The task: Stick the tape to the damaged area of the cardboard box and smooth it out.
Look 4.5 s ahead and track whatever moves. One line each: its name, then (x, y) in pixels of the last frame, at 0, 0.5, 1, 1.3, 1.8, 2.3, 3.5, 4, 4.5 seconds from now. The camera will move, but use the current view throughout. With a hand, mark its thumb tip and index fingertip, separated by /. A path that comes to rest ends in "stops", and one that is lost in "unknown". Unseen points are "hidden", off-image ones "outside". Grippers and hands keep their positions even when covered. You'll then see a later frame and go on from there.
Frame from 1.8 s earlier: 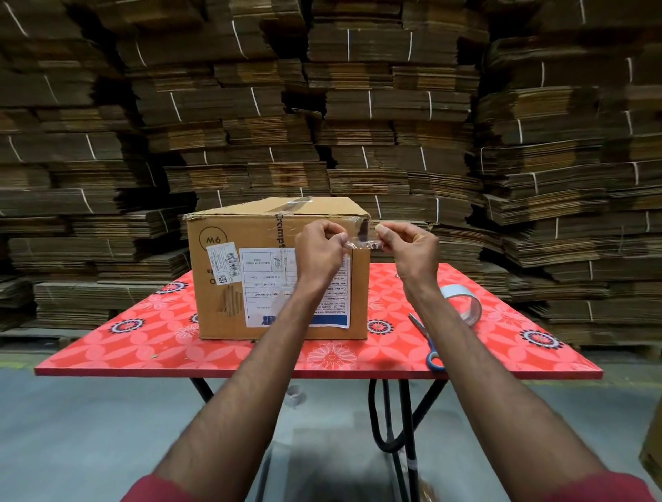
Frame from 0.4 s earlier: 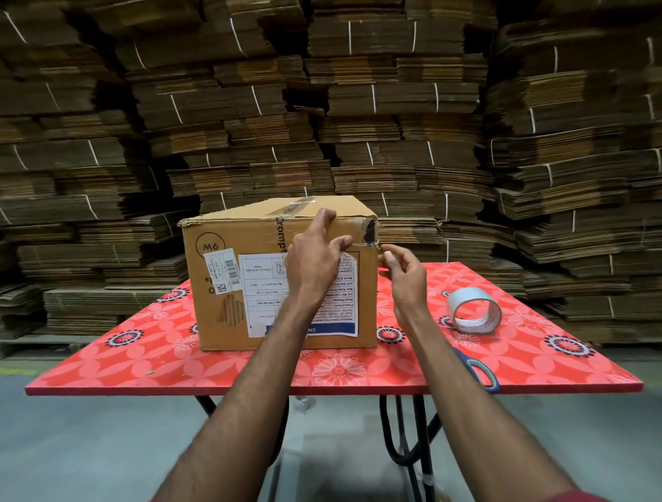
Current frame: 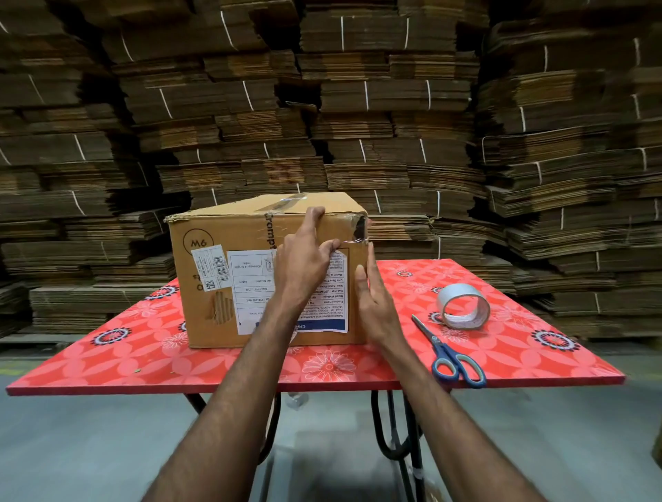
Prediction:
left hand: (338, 236)/(321, 206) (345, 237)/(323, 210) (332, 242)/(322, 208) (333, 242)/(322, 209) (339, 214)/(324, 202) (338, 221)/(336, 203) (337, 221)/(342, 206) (346, 235)/(344, 207) (336, 234)/(339, 202)
right hand: (358, 268)/(369, 241) (347, 276)/(363, 239) (337, 258)/(346, 220) (331, 280)/(346, 239) (360, 236)/(366, 219) (354, 210)/(346, 212) (364, 253)/(364, 232) (357, 275)/(362, 240) (337, 237)/(369, 240)

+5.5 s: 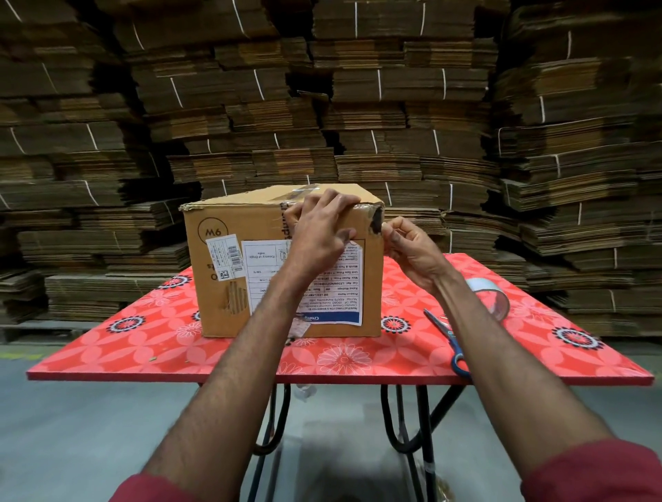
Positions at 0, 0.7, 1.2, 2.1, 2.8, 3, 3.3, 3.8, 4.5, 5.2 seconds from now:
brown cardboard box with labels: (283, 263) (283, 263) (283, 263) (283, 263) (283, 263) (283, 263) (283, 263) (283, 263) (283, 263) (252, 264)
left hand: (356, 229)/(358, 196) (355, 228)/(358, 195) (354, 226)/(357, 194) (355, 228)/(357, 195) (355, 228)/(357, 195) (354, 228)/(357, 195) (355, 228)/(357, 195) (354, 230)/(346, 191) (354, 229)/(353, 191) (264, 237)/(266, 200)
right hand: (382, 228)/(384, 233) (364, 218)/(384, 222) (354, 215)/(379, 195) (382, 220)/(379, 202) (375, 259)/(391, 230) (366, 257)/(390, 223) (364, 270)/(382, 240) (355, 204)/(359, 197) (379, 205)/(374, 194) (285, 251)/(304, 205)

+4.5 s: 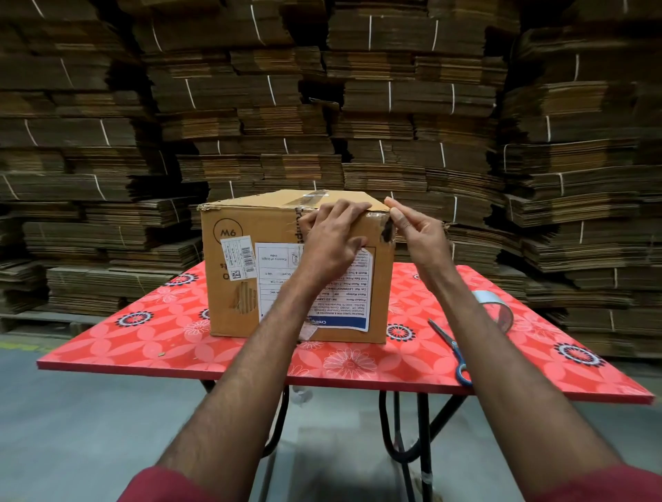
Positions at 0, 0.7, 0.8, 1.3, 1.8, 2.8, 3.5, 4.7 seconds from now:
brown cardboard box with labels: (296, 267) (265, 265) (259, 263) (259, 263) (259, 263) (259, 263) (259, 263) (265, 262)
left hand: (366, 237)/(367, 200) (279, 239)/(282, 204) (255, 231)/(258, 203) (260, 265)/(240, 229) (282, 274)/(258, 235) (277, 278)/(257, 239) (277, 276)/(259, 239) (304, 227)/(300, 196)
right hand: (391, 214)/(386, 203) (299, 254)/(319, 211) (280, 253)/(294, 209) (261, 263)/(251, 236) (284, 248)/(285, 245) (279, 246)/(289, 263) (280, 246)/(285, 216) (330, 238)/(333, 213)

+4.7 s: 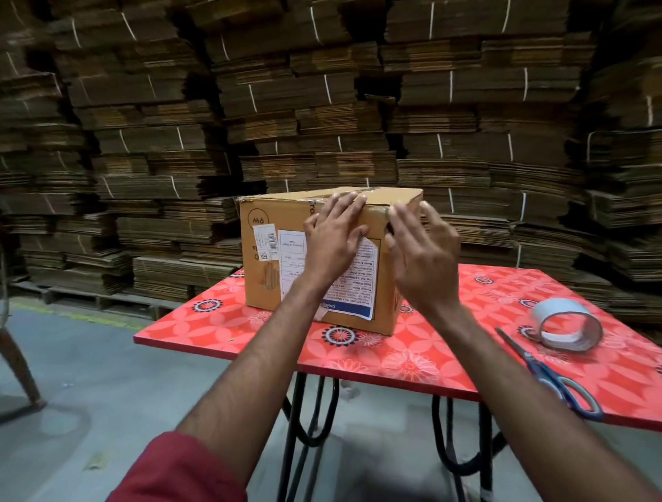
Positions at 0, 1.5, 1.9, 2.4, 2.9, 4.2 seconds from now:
left hand: (365, 225)/(361, 194) (373, 226)/(372, 194) (385, 226)/(383, 196) (385, 228)/(383, 197) (386, 225)/(382, 195) (389, 182)/(386, 183)
right hand: (393, 236)/(396, 211) (393, 244)/(409, 206) (413, 227)/(429, 202) (423, 231)/(426, 208) (415, 220)/(420, 202) (415, 180)/(408, 193)

